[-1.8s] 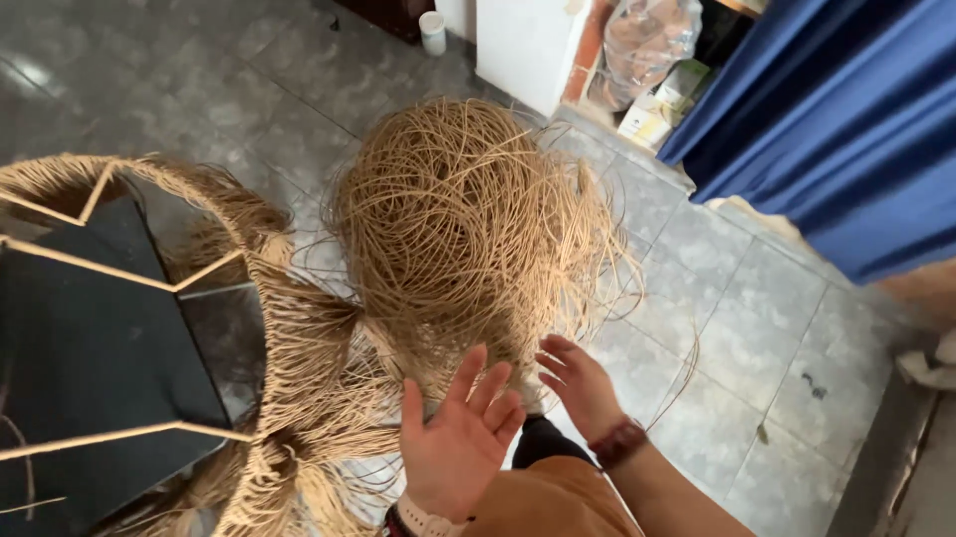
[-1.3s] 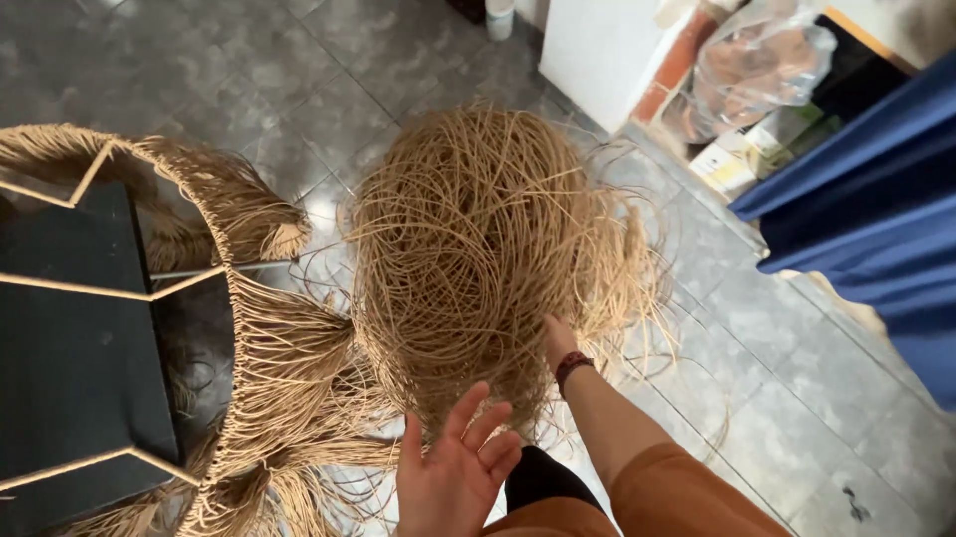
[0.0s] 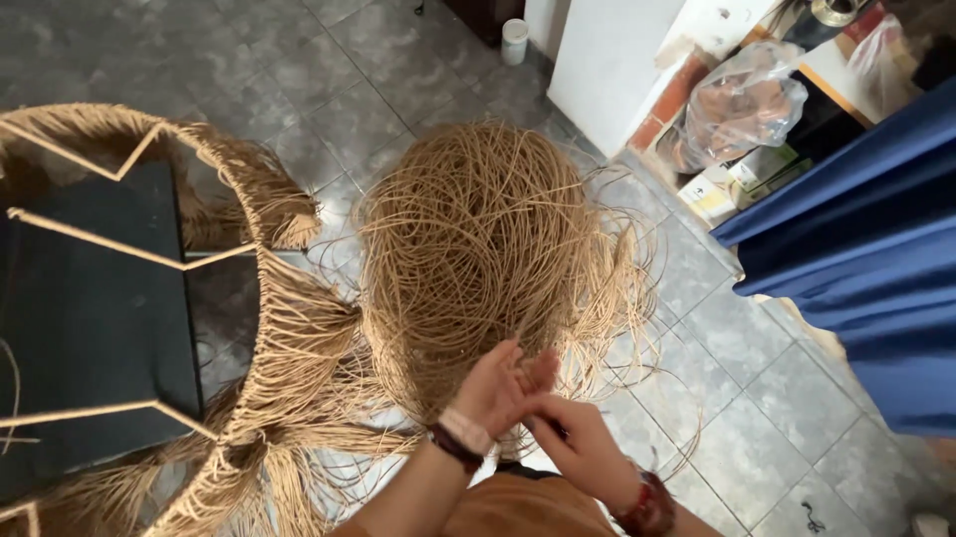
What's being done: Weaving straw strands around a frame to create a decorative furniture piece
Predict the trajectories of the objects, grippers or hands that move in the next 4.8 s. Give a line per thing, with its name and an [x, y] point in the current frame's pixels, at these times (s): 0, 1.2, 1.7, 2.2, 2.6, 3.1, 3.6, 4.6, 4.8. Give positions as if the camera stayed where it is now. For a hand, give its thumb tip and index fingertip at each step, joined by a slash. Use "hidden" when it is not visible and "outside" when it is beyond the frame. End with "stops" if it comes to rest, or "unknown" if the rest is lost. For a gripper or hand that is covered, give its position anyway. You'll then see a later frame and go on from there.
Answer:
long tan straw strand: [521, 400] [445, 403] [381, 436] [282, 516] [300, 489] [389, 442] [439, 454] [540, 412] [521, 405]
left hand: [522, 335]/[542, 346] [429, 325]/[454, 336] [340, 451]/[372, 451] outside [297, 536]/[303, 493] [334, 490]/[355, 499] [461, 435]/[483, 435] [543, 357]/[549, 354] [535, 379]/[551, 366]
right hand: [531, 421]/[510, 421] [456, 421]/[464, 447] [402, 352]/[390, 372] [324, 387]/[312, 393] outside [480, 390]/[446, 381] [456, 462]/[464, 484] [566, 462]/[555, 463] [558, 386]/[531, 403]

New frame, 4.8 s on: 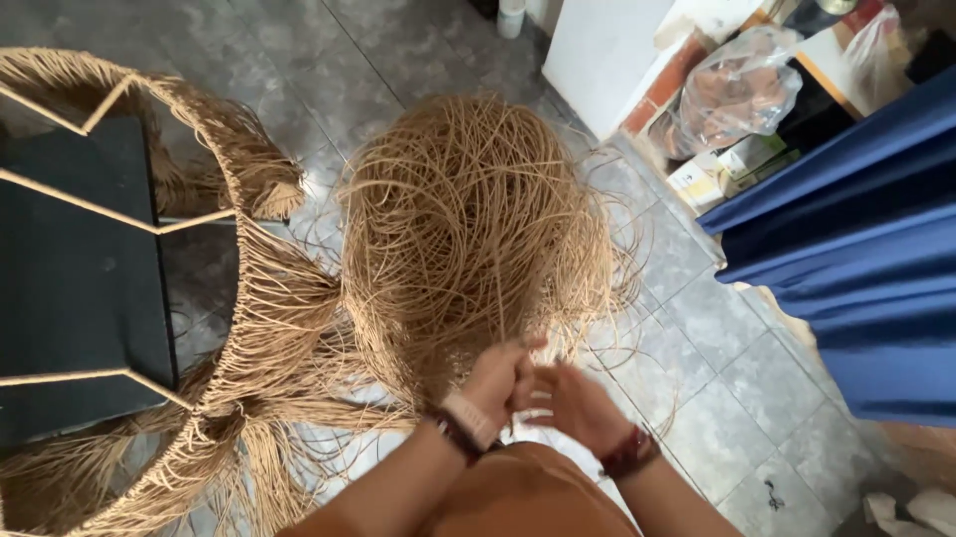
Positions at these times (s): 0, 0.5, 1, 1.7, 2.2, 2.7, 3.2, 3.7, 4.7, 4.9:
long tan straw strand: [511, 380] [491, 381] [474, 334] [413, 370] [249, 418] outside outside outside outside outside
left hand: [526, 355]/[542, 343] [497, 323]/[517, 321] [447, 371]/[464, 342] [369, 334]/[387, 313] [298, 413]/[327, 429] outside outside outside outside outside
right hand: [548, 362]/[520, 378] [493, 404]/[492, 423] [523, 281]/[511, 261] [429, 378]/[451, 382] [224, 426]/[220, 452] outside outside outside outside/[42, 430] outside

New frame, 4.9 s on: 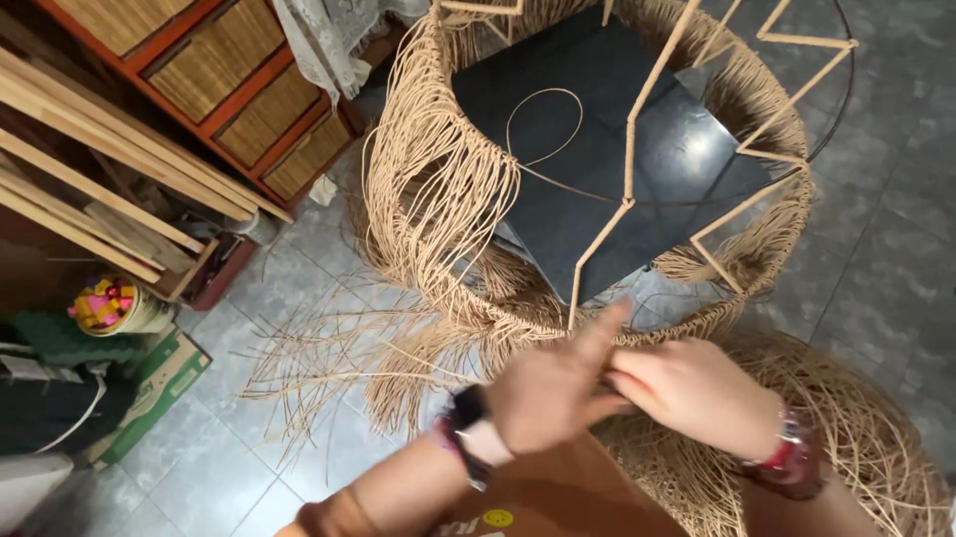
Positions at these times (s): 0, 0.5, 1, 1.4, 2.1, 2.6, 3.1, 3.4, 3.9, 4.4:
long tan straw strand: [605, 373] [596, 383] [563, 343] [507, 296] [476, 326] [514, 270] [537, 251] [541, 247] [535, 148] [533, 173]
left hand: [604, 399]/[607, 309] [594, 411]/[565, 297] [474, 357]/[453, 306] [424, 302]/[406, 317] [469, 329]/[486, 255] [490, 289]/[498, 238] [523, 260]/[519, 268] [529, 245]/[530, 254] [534, 210]/[548, 194] [533, 210]/[545, 171]
right hand: [622, 380]/[641, 389] [630, 381]/[639, 388] [628, 350]/[630, 355] [607, 306]/[592, 297] [489, 319]/[495, 325] [551, 285]/[545, 284] [558, 248]/[557, 254] [565, 250]/[553, 244] [568, 163]/[563, 152] [561, 181]/[564, 191]

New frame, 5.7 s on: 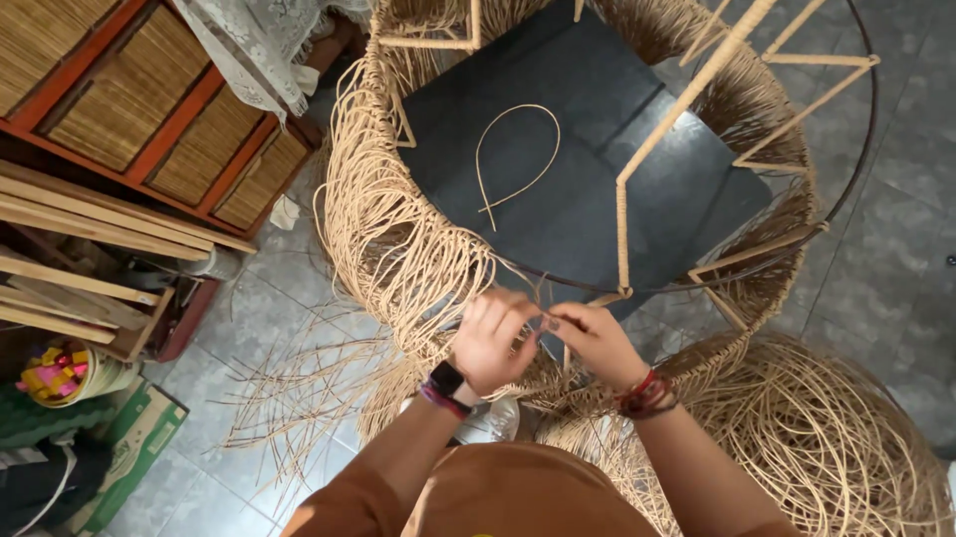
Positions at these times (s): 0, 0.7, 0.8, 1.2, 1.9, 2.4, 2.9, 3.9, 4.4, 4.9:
left hand: [535, 323]/[538, 309] [521, 338]/[537, 344] [533, 340]/[547, 333] [558, 371]/[560, 373] [550, 375]/[551, 386] [536, 344]/[533, 345] [501, 417]/[495, 428] [530, 372]/[530, 380] [540, 416]/[527, 417] [542, 351]/[529, 362]
right hand: [552, 321]/[543, 322] [543, 320]/[541, 315] [541, 317]/[542, 313] [540, 315]/[537, 313] [536, 313]/[532, 310] [537, 314]/[530, 311] [530, 312]/[520, 312] [530, 312]/[525, 309] [526, 312]/[520, 309] [526, 311]/[517, 314]

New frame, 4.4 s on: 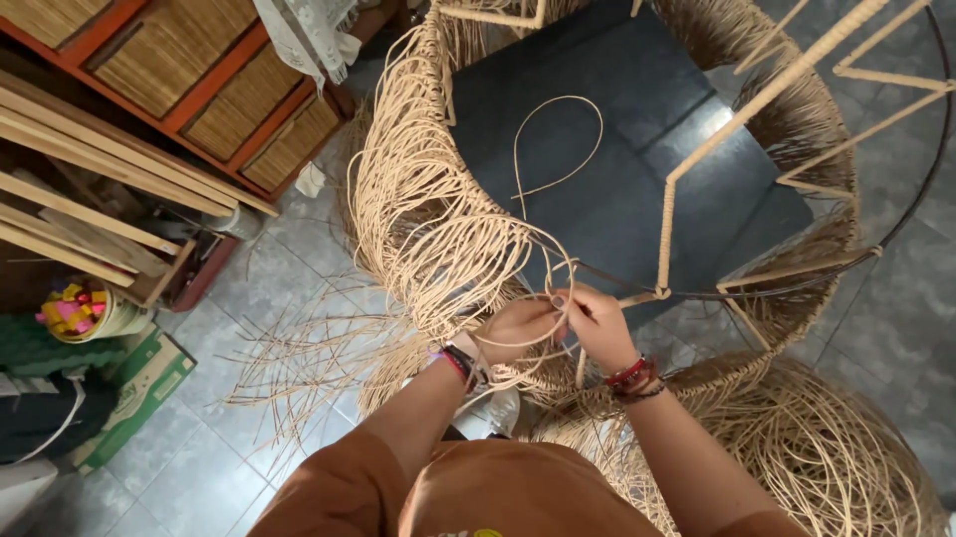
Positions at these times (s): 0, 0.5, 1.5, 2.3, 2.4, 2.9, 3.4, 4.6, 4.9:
long tan straw strand: [565, 283] [551, 279] [548, 276] [543, 272] [538, 271] [548, 274] [564, 260] [550, 268] [519, 260]
left hand: [556, 406]/[542, 406] [567, 341]/[551, 352] [561, 332]/[562, 345] [546, 345]/[549, 355] [535, 357]/[535, 367] [548, 291]/[554, 267] [568, 222]/[563, 225] [532, 297]/[539, 312] [493, 316]/[521, 299]
right hand: [556, 300]/[550, 297] [557, 300]/[547, 301] [550, 294]/[542, 294] [548, 295]/[537, 292] [548, 294]/[539, 290] [548, 302]/[539, 300] [575, 301]/[563, 298] [573, 299]/[574, 285] [537, 252]/[544, 246]

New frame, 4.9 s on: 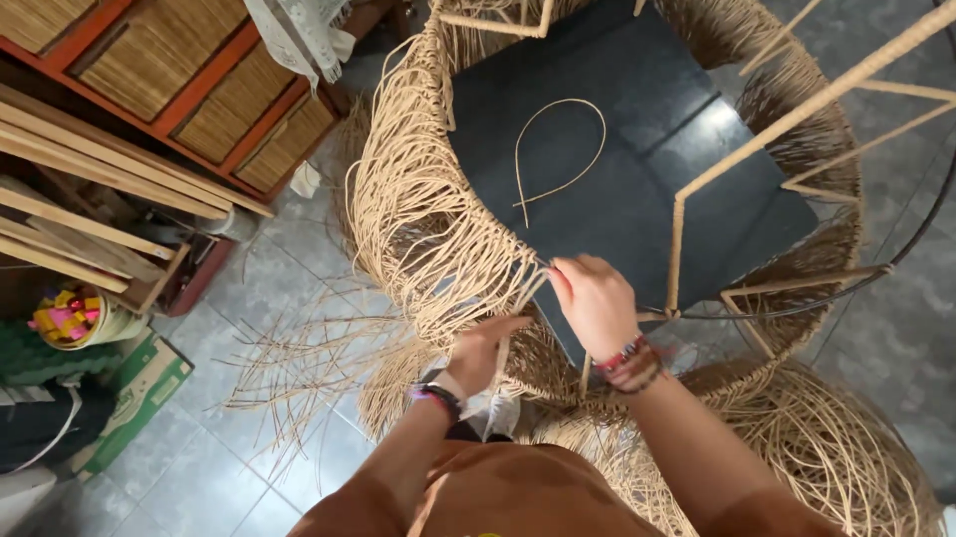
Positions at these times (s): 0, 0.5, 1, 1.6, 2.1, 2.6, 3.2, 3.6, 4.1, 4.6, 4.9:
left hand: [502, 337]/[531, 321] [518, 365]/[525, 369] outside outside outside outside outside outside outside outside outside
right hand: [548, 274]/[554, 268] [585, 379]/[605, 345] outside outside outside outside outside outside outside outside outside

